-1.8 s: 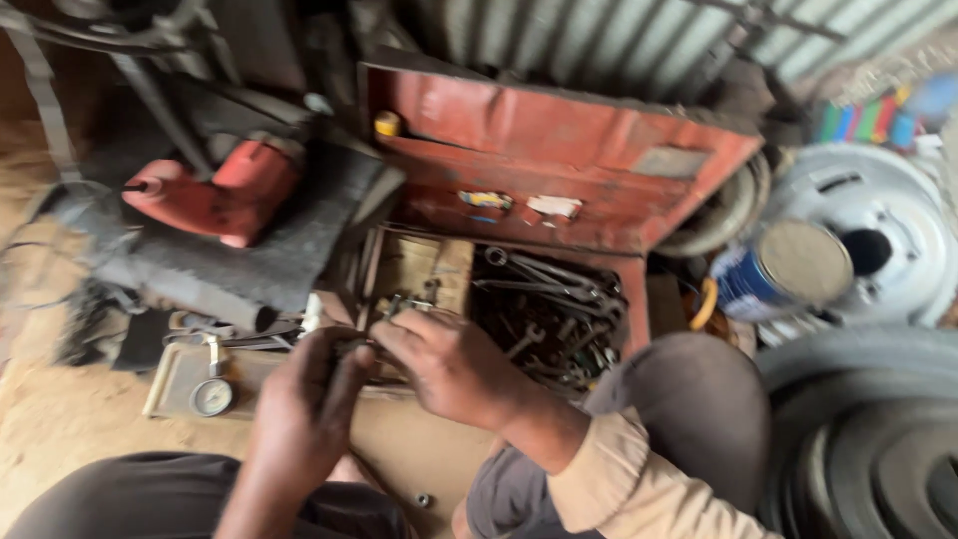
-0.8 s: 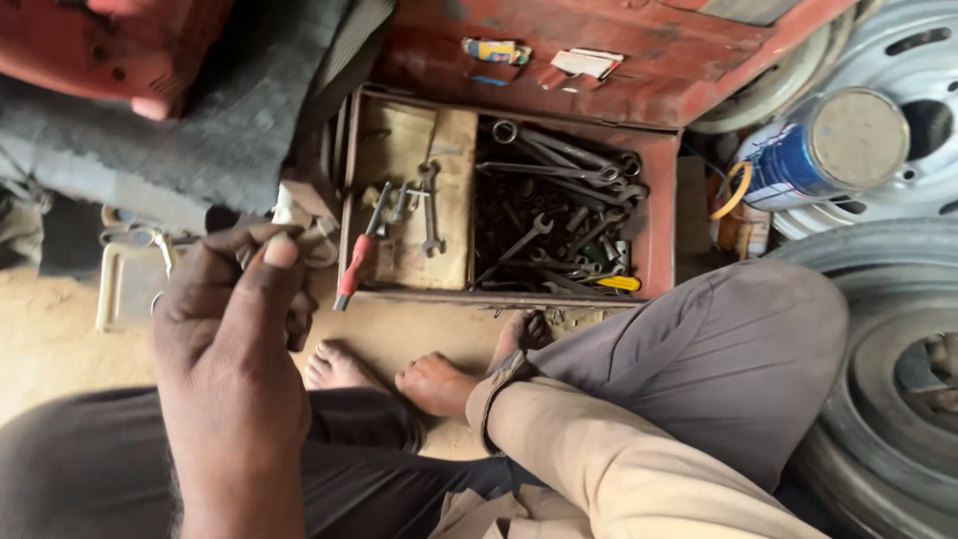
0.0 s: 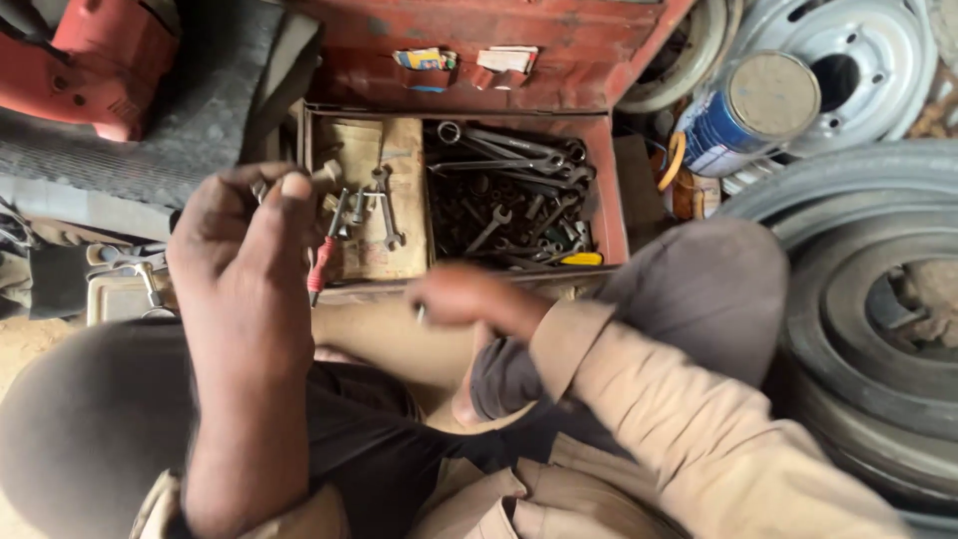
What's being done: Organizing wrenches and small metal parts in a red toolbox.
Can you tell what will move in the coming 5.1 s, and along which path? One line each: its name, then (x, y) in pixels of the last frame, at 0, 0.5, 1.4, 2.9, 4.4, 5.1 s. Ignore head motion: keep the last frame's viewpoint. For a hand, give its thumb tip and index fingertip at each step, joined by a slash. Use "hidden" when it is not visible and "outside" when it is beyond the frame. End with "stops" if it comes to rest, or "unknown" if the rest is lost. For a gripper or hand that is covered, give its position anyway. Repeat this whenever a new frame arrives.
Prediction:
hex-head steel bolt: (299, 180) (284, 217) (284, 208) hidden hidden hidden
small steel nut: (421, 313) (538, 137) hidden hidden hidden hidden
open-ended steel wrench: (488, 231) (488, 231) (488, 231) (465, 245) hidden (462, 267)
left hand: (293, 184)/(299, 182) (287, 212)/(298, 214) (299, 202)/(301, 205) (449, 348)/(447, 345) (443, 362)/(438, 348) (441, 364)/(436, 355)
right hand: (432, 318)/(416, 312) (537, 132)/(528, 129) (454, 208)/(454, 209) (483, 252)/(484, 234) (498, 289)/(502, 276) (477, 260)/(483, 246)

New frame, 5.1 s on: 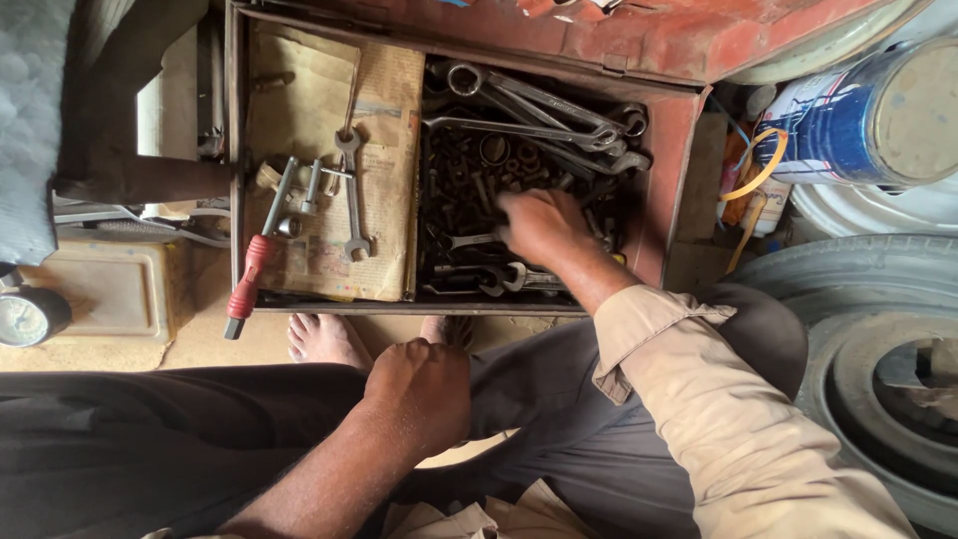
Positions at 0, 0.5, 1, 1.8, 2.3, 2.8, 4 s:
shiny hex nut: hidden hidden hidden hidden (464, 211) (483, 231) hidden
open-ended steel wrench: (479, 238) (529, 231) stops
left hand: (443, 408)/(436, 387) (443, 413)/(430, 387) (438, 402)/(433, 382) (443, 388)/(432, 376) (431, 383)/(425, 365) (427, 382)/(421, 362) (418, 379)/(412, 360)
right hand: (502, 241)/(511, 219) (462, 241)/(459, 239) (476, 223)/(475, 229) (468, 226)/(460, 215) (472, 225)/(452, 203) (485, 207)/(449, 188) (433, 213)/(435, 221)

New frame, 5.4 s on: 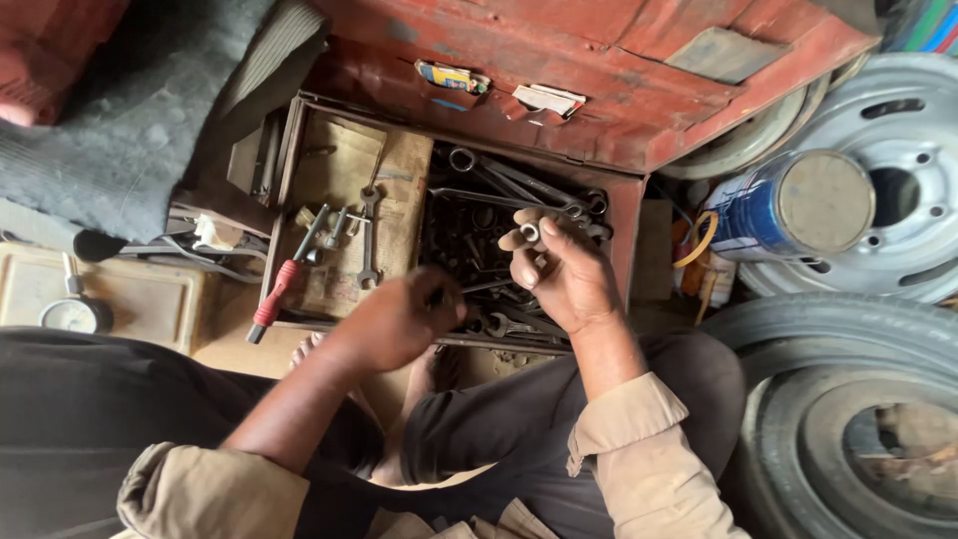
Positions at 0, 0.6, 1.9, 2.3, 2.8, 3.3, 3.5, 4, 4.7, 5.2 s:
shiny hex nut: (528, 232) (504, 235) hidden hidden hidden hidden hidden hidden hidden hidden
slim socket wrench: hidden (479, 288) (479, 288) hidden hidden hidden (509, 226) (474, 238) (464, 290) (459, 322)
left hand: (452, 317)/(441, 312) (440, 268)/(442, 247) (428, 265)/(422, 243) (429, 262)/(426, 239) (424, 261)/(420, 239) (423, 260)/(419, 241) (422, 262)/(419, 242) (415, 264)/(413, 236) stops
right hand: (552, 223)/(530, 221) (522, 235)/(510, 226) (518, 278)/(518, 265) (507, 259)/(498, 242) (495, 298)/(493, 284) (501, 273)/(500, 259) (520, 252)/(526, 243) (534, 298)/(545, 260) (531, 312)/(531, 307) (518, 342)/(520, 334)

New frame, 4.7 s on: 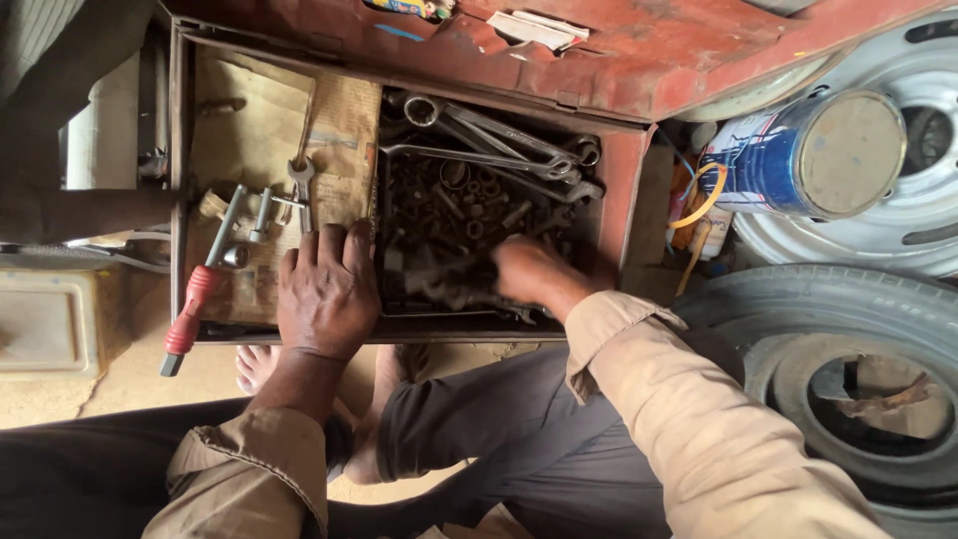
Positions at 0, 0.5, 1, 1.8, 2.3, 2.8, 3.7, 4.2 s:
slim socket wrench: (431, 277) (428, 310) (450, 223) stops
left hand: (364, 251)/(360, 224) (363, 256)/(358, 223) (361, 254)/(357, 223) (294, 302)/(275, 255) (407, 232)/(399, 196) (397, 241)/(392, 217) (376, 248)/(367, 225) (379, 249)/(369, 224)
right hand: (508, 281)/(508, 273) (495, 315)/(497, 304) (527, 274)/(527, 243) (426, 158)/(435, 164) (156, 178)/(177, 181) (405, 190)/(413, 198) (500, 235)/(506, 232) (495, 264)/(494, 261)

